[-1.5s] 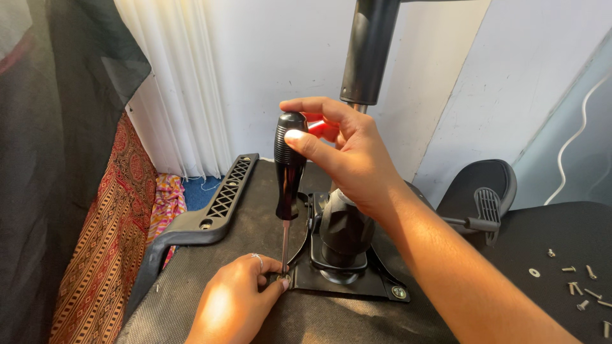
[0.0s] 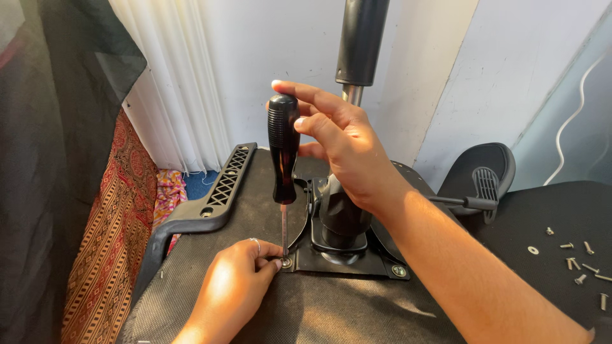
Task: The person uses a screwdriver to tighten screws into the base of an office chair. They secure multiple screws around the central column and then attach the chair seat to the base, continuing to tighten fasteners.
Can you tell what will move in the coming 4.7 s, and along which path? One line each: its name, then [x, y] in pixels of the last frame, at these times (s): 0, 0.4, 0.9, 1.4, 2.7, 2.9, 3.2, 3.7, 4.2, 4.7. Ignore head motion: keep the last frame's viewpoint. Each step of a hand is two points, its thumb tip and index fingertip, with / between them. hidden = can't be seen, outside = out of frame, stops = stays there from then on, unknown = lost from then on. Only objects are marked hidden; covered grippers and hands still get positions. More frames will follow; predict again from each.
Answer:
black-handled screwdriver: [284, 174] [289, 177] stops
right hand: [299, 122]/[276, 88] [280, 136]/[282, 96] [281, 139]/[287, 97] [285, 137]/[290, 95] [304, 118]/[289, 93] [303, 124]/[291, 93] [293, 126]/[286, 92] [295, 133]/[289, 93] [284, 136]/[294, 101] [291, 142]/[290, 103]

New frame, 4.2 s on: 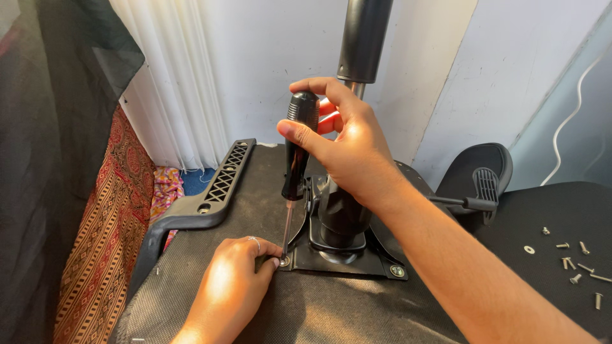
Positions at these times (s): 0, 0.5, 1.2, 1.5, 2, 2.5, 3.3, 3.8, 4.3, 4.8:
right hand: [283, 132]/[294, 96] [291, 138]/[290, 98] [289, 125]/[322, 108] [294, 133]/[304, 106] [282, 141]/[277, 104] [278, 130]/[290, 97] [297, 131]/[295, 93] [281, 127]/[282, 97] [289, 137]/[283, 97] [283, 130]/[286, 87]

